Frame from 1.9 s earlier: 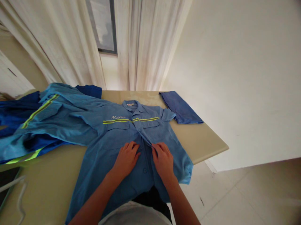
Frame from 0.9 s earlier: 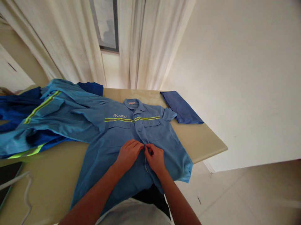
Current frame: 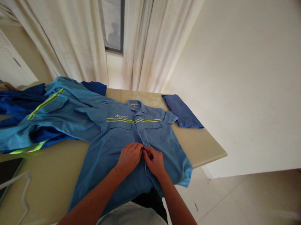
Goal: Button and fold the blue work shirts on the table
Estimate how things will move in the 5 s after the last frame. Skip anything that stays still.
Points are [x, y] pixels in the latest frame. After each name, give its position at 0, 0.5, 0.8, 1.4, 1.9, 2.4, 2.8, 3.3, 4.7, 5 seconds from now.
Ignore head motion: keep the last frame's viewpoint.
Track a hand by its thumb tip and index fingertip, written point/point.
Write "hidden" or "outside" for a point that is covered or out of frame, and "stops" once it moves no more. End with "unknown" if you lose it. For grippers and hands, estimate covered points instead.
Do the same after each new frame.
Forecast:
left hand: [140, 149]/[142, 150] [141, 148]/[142, 148] [141, 148]/[144, 149] [143, 147]/[143, 146] [142, 147]/[140, 142] [140, 148]/[144, 146] [139, 149]/[143, 147] [142, 151]/[144, 148] [142, 147]/[144, 147] [140, 144]/[142, 144]

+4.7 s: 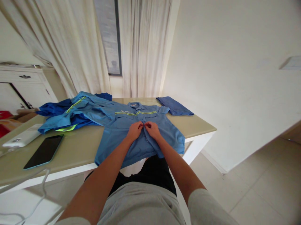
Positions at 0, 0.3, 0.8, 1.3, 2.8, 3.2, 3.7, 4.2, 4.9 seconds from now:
right hand: [145, 126]/[143, 126] [145, 127]/[143, 126] [144, 127]/[143, 126] [144, 128]/[143, 127] [144, 128]/[143, 127] [144, 127]/[144, 126] [145, 127]/[144, 128] [149, 127]/[148, 129] [154, 140]/[154, 135]

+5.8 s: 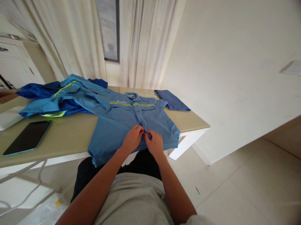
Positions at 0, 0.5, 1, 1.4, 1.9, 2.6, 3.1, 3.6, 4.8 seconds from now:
left hand: [142, 132]/[144, 133] [142, 131]/[143, 133] [141, 133]/[143, 133] [140, 132]/[142, 133] [141, 131]/[141, 129] [141, 133]/[141, 128] [141, 133]/[140, 128] [142, 132]/[142, 129] [136, 133]/[133, 127]
right hand: [146, 135]/[144, 134] [145, 131]/[144, 131] [144, 132]/[144, 133] [143, 132]/[143, 133] [143, 133]/[142, 133] [143, 133]/[142, 134] [143, 132]/[143, 133] [144, 131]/[142, 131] [142, 130]/[141, 124]

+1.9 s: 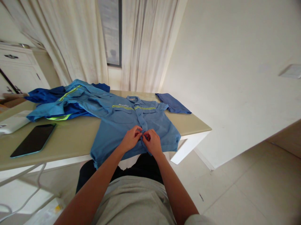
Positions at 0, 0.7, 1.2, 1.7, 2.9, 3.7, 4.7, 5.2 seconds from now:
left hand: [142, 134]/[142, 132] [142, 136]/[142, 130] [142, 135]/[141, 131] [144, 135]/[143, 132] [137, 136]/[135, 130] [82, 102]/[78, 104] [113, 105]/[110, 103] [101, 98]/[96, 92]
right hand: [144, 136]/[144, 136] [144, 136]/[144, 136] [144, 135]/[144, 136] [145, 133]/[144, 134] [143, 133]/[143, 126] [138, 128]/[138, 121] stops

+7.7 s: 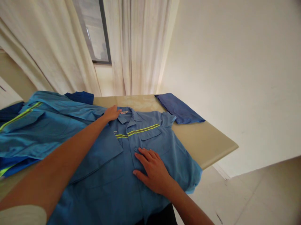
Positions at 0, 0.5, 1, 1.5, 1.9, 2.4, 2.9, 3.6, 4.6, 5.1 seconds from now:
light blue short-sleeved work shirt: [132, 161] [132, 161] [133, 162] [133, 160] [134, 160] [131, 160] [131, 160] [131, 160] [130, 166] [132, 176]
left hand: [121, 111]/[118, 110] [119, 124]/[125, 124] [117, 125]/[124, 126] [133, 132]/[137, 126] [133, 133]/[137, 127] [149, 120]/[147, 114] [150, 123]/[148, 117] [147, 121]/[146, 123] [143, 130]/[144, 121] outside/[56, 224]
right hand: [134, 173]/[134, 155] [136, 163]/[135, 142] [139, 124]/[137, 121] [145, 116]/[147, 113] [170, 120]/[178, 118] [174, 117]/[172, 113] [171, 115]/[172, 113] [158, 129]/[161, 126] [161, 149]/[160, 135] [199, 175]/[204, 165]

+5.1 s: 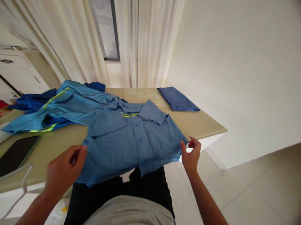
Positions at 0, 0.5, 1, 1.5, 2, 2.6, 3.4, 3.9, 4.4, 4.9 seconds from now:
light blue short-sleeved work shirt: [133, 136] [133, 133] [132, 156] [131, 117] [133, 120] [132, 132] [131, 141] [131, 145] [135, 144] [186, 116]
left hand: [87, 149]/[87, 150] [91, 193]/[83, 181] [71, 218]/[73, 190] [79, 104]/[66, 92] [92, 131]/[89, 130] [74, 148]/[76, 140] [110, 123]/[106, 124] [123, 128]/[124, 120] [125, 124]/[128, 120] [170, 109]/[169, 111]
right hand: [182, 140]/[189, 136] [174, 158]/[175, 153] [197, 176]/[196, 175] [183, 93]/[176, 98] [173, 123]/[175, 121] [183, 139]/[185, 138] [161, 118]/[162, 116] [157, 126]/[151, 116] [162, 125]/[160, 121] [186, 88]/[185, 85]

